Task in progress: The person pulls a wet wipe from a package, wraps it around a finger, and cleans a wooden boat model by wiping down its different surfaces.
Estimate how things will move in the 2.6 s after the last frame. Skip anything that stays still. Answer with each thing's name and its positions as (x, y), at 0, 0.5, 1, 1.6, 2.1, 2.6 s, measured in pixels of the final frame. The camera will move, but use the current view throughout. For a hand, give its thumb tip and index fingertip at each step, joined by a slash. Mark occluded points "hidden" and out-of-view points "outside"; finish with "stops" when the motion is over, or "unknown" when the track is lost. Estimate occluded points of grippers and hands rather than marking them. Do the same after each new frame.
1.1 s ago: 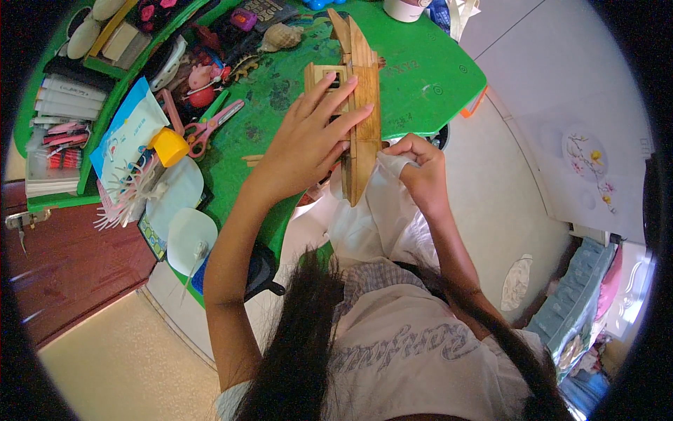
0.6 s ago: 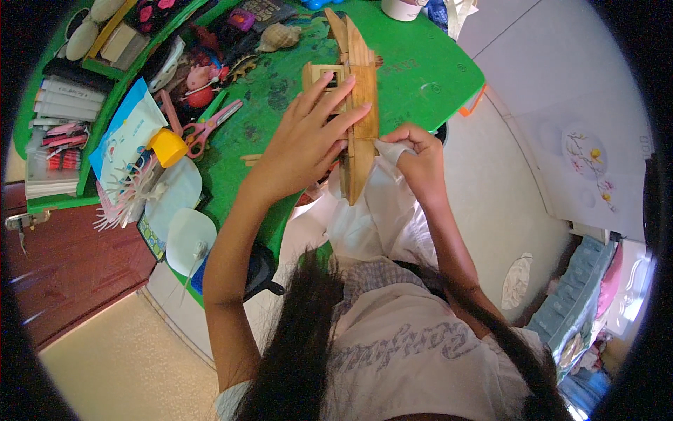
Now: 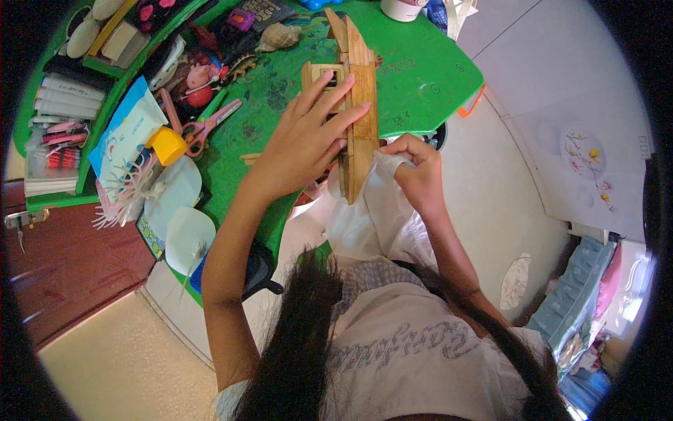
right hand: (384, 160)/(382, 153) (381, 145)/(382, 141) (384, 155)/(384, 150) (387, 153)/(382, 146) stops

